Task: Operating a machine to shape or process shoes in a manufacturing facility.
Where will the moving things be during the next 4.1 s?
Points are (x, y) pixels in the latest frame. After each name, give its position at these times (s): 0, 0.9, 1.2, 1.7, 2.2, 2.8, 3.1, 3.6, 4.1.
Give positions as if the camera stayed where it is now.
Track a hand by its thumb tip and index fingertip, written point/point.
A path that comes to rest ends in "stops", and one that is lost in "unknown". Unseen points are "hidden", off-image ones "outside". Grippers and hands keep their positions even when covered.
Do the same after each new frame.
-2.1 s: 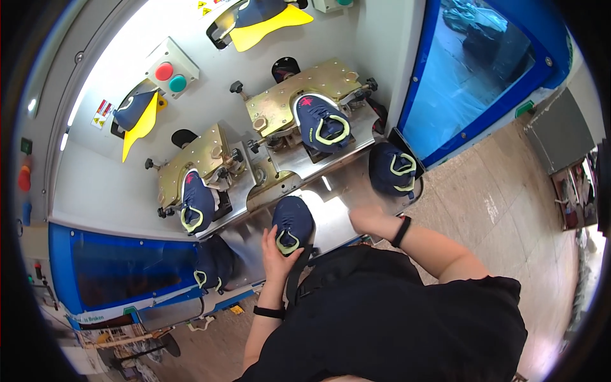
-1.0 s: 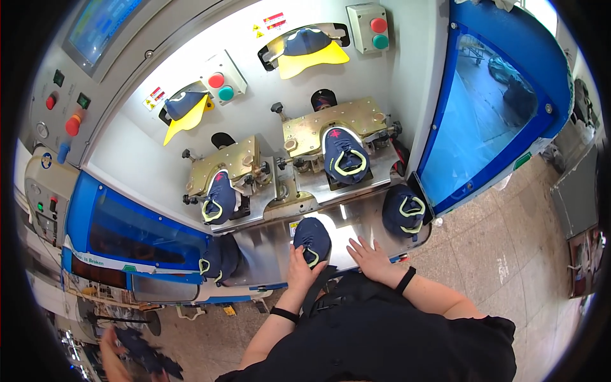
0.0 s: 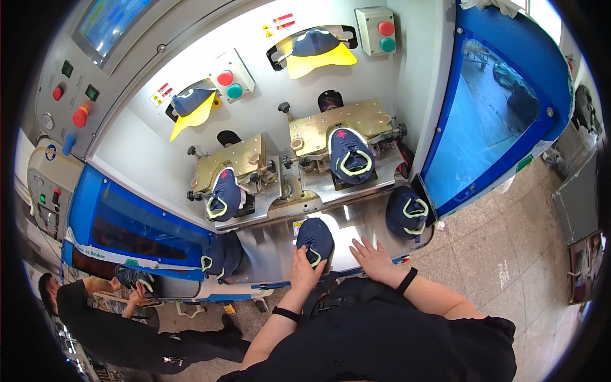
navy shoe upper with lime collar: (350, 156) (350, 156) (350, 156) (350, 154) (302, 195) (241, 247) (223, 258) (209, 254) (211, 251)
left hand: (324, 261)/(304, 246) (324, 262)/(304, 246) (324, 262)/(304, 246) (325, 262)/(305, 244) (301, 245)/(279, 214) (223, 280)/(218, 252) (225, 286)/(201, 271) (218, 267)/(190, 263) (211, 266)/(197, 261)
right hand: (362, 268)/(352, 246) (364, 264)/(352, 248) (362, 263)/(352, 244) (349, 181)/(355, 168) (316, 255)/(300, 242) (227, 252)/(231, 244) (212, 249)/(213, 242) (244, 219)/(245, 210) (315, 43)/(322, 37)

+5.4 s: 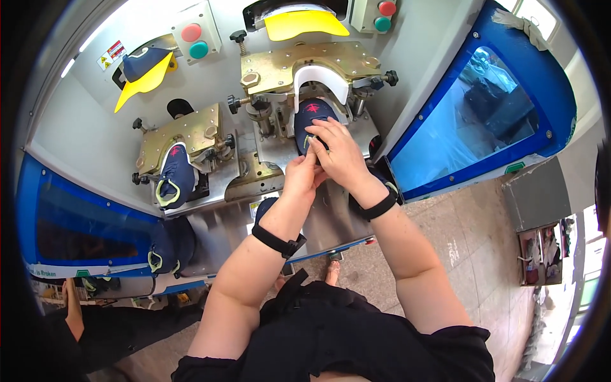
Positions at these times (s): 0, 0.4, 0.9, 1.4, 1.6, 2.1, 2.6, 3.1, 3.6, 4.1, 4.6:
navy shoe upper with lime collar: (266, 210) (266, 210) (266, 210) (266, 210) (266, 210) (250, 217) (297, 7) (304, 7) stops
navy shoe upper with lime collar: (175, 177) (175, 177) (175, 177) (175, 177) (175, 177) (175, 177) (175, 177) (175, 177) (175, 177) (175, 177) (165, 264)
left hand: (312, 141)/(320, 152) (314, 139)/(320, 152) (311, 142)/(319, 157) (312, 144)/(318, 157) (263, 172)/(273, 177) (240, 226)/(247, 230) (252, 237)/(252, 239) (253, 240)/(250, 239) (253, 241)/(250, 241) (220, 249)/(216, 251) (193, 275)/(186, 278)
right hand: (313, 142)/(312, 129) (312, 138)/(314, 126) (311, 133)/(312, 122) (311, 134)/(312, 121) (315, 142)/(315, 127) (272, 238)/(266, 227) (299, 12)/outside (308, 4)/outside (366, 28)/(370, 23) (297, 161)/(287, 162) (224, 232)/(216, 223)

